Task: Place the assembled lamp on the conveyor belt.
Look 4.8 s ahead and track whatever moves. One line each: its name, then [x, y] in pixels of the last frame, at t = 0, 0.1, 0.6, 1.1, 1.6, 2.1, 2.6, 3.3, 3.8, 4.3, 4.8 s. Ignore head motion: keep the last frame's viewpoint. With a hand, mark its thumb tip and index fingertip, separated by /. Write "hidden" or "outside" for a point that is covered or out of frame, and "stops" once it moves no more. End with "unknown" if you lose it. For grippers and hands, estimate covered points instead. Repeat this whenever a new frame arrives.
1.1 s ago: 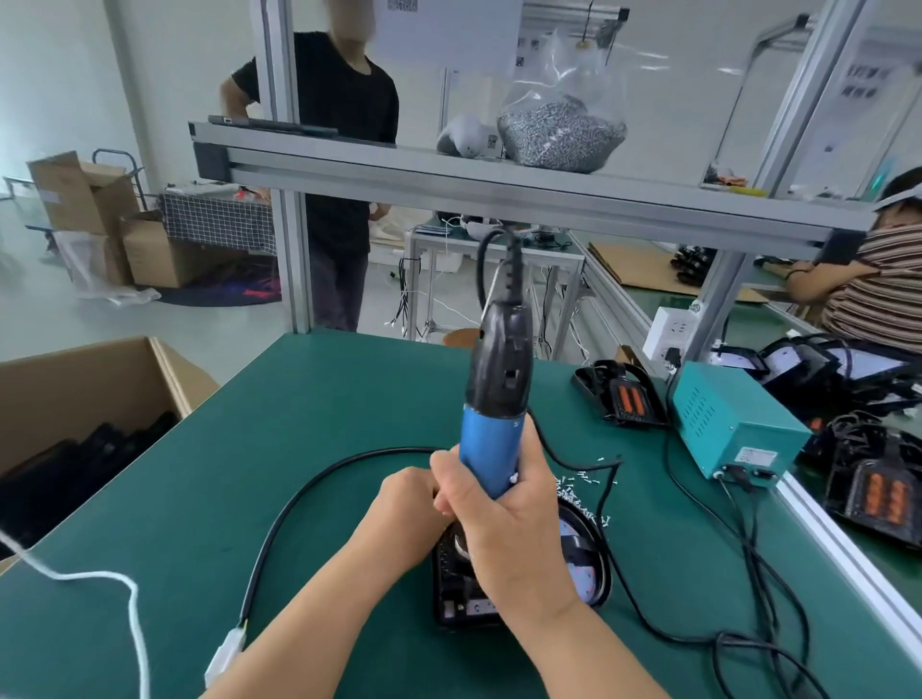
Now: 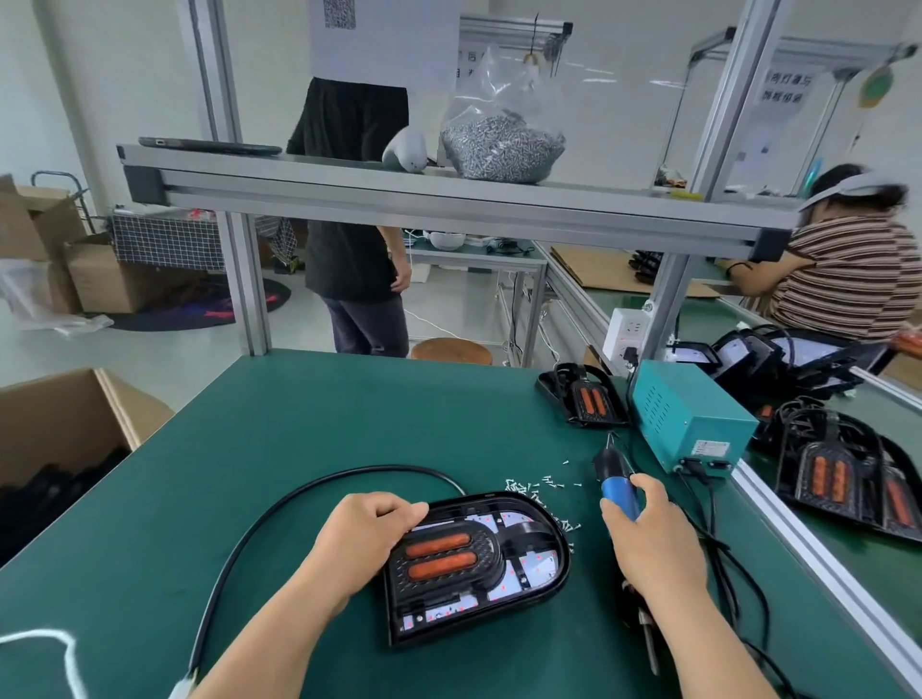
blue and black electric screwdriver: [624, 516] [627, 516] [647, 522] stops
black lamp with orange strips and cable: [475, 562] [475, 561] [472, 477] [494, 456] [482, 488] [488, 508] [443, 473] [451, 397] [659, 338] outside outside
left hand: [424, 499]/[420, 522] [421, 496]/[418, 522] [400, 455]/[408, 483] [396, 433]/[448, 477] [379, 416]/[404, 454] [308, 404]/[316, 418] [296, 359]/[314, 344] [300, 295]/[330, 279] [538, 345]/[489, 301] [814, 351]/[819, 365] outside
right hand: [609, 497]/[632, 479] [614, 499]/[639, 479] [544, 441]/[519, 459] [523, 444]/[482, 447] [508, 462]/[469, 480] [505, 476]/[473, 496] [479, 451]/[454, 451] [505, 396]/[465, 398] [660, 333]/[620, 335] outside outside

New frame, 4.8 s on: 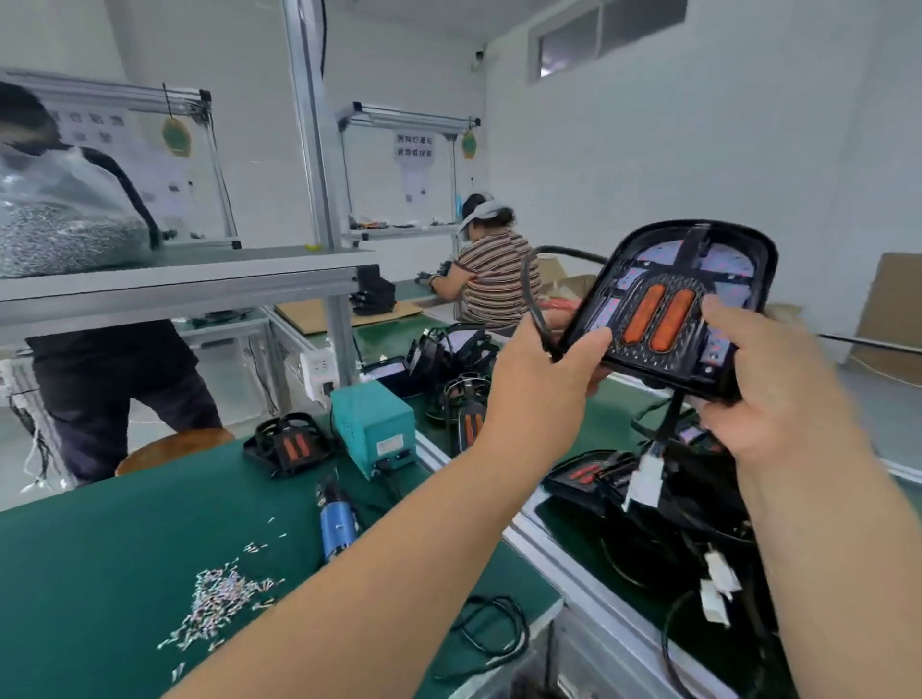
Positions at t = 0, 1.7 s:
black lamp with orange strips and cable: [670, 307] [573, 471]
left hand: [601, 332]/[589, 323] [545, 451]/[524, 454]
right hand: [690, 295]/[682, 283] [584, 445]/[583, 453]

